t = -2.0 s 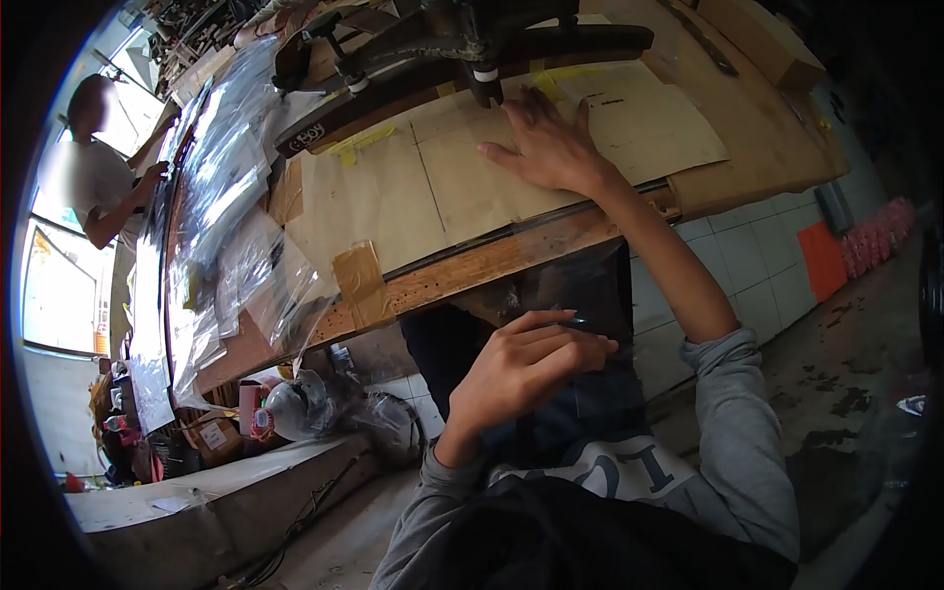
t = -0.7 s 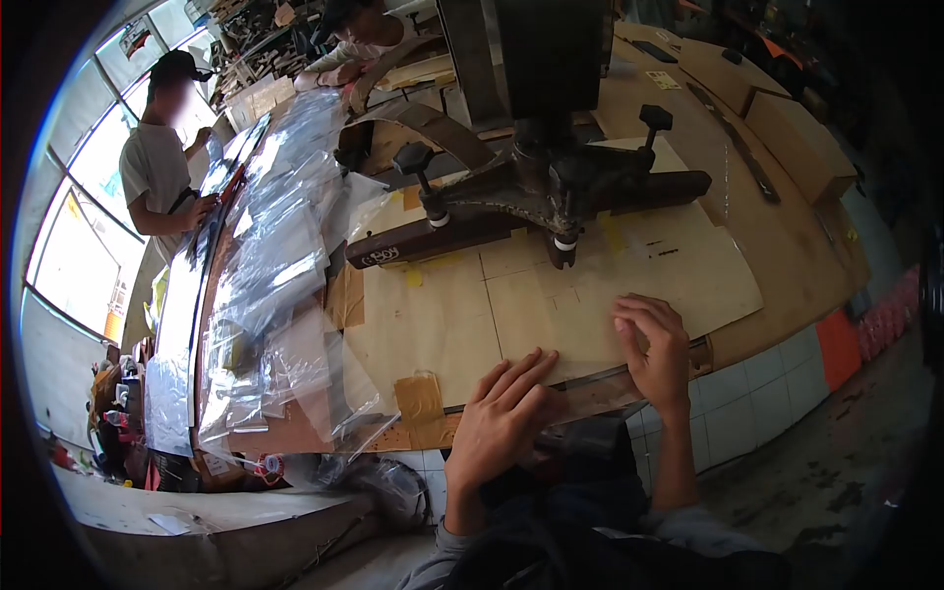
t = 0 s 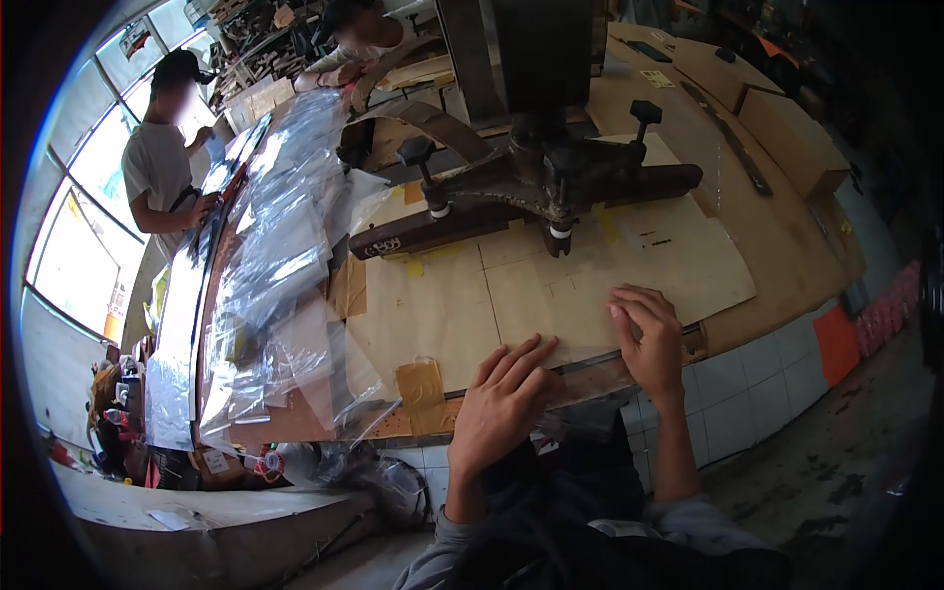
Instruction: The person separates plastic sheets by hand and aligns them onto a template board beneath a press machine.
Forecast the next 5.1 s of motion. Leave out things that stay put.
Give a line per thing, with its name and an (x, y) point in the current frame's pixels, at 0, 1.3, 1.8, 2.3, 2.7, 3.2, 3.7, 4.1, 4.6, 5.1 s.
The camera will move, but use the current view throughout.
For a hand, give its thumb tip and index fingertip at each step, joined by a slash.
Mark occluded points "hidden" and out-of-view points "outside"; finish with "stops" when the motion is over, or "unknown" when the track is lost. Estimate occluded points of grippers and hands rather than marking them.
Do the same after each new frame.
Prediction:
clear plastic sheet: (577, 339) hidden (575, 336) (576, 337) (576, 337) (574, 338) (582, 377) (571, 345) (568, 347) (585, 335)

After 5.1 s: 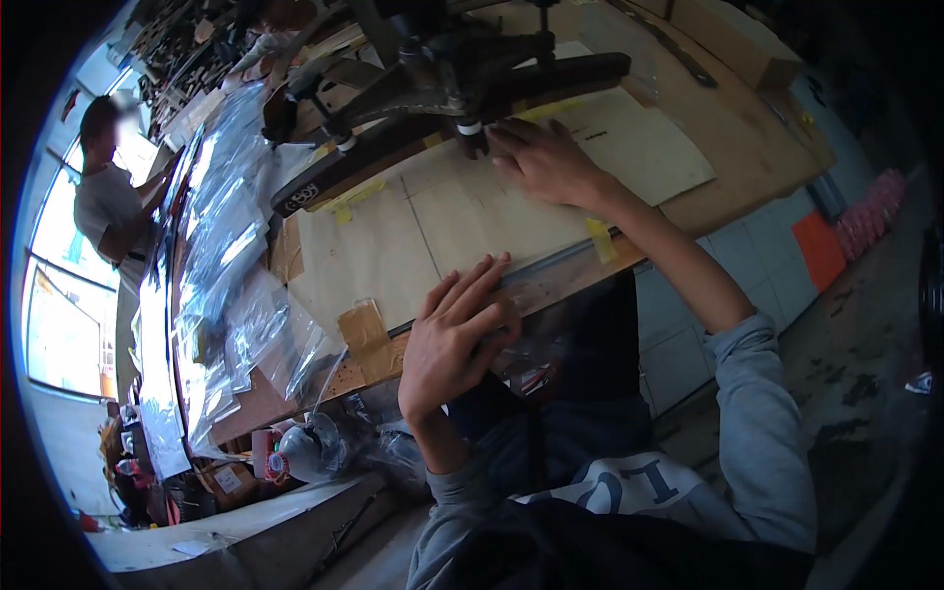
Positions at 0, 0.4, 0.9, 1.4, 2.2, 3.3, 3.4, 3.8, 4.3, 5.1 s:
right hand: (499, 163)/(500, 133) (500, 158)/(503, 140) (503, 149)/(502, 135) (504, 152)/(502, 137) (505, 152)/(506, 138) (517, 159)/(519, 142) (519, 167)/(522, 148) (519, 177)/(522, 147) (520, 175)/(522, 145) (559, 198)/(555, 190)

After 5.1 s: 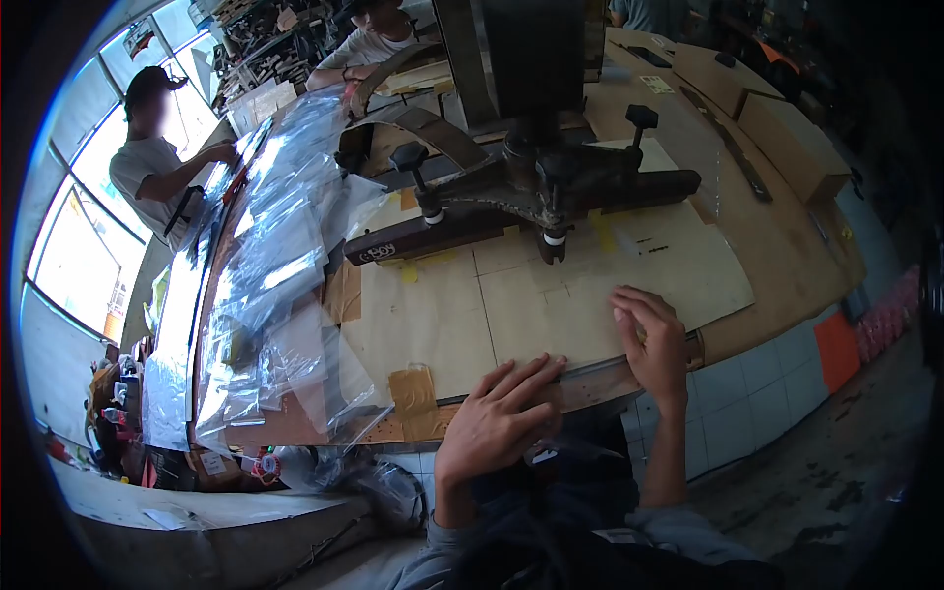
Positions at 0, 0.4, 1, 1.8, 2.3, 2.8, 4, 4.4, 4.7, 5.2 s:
right hand: (617, 314)/(614, 303) (614, 318)/(614, 302) (613, 318)/(614, 303) (611, 318)/(613, 302) (606, 319)/(609, 289) (597, 322)/(597, 282) (596, 331)/(595, 286) stops

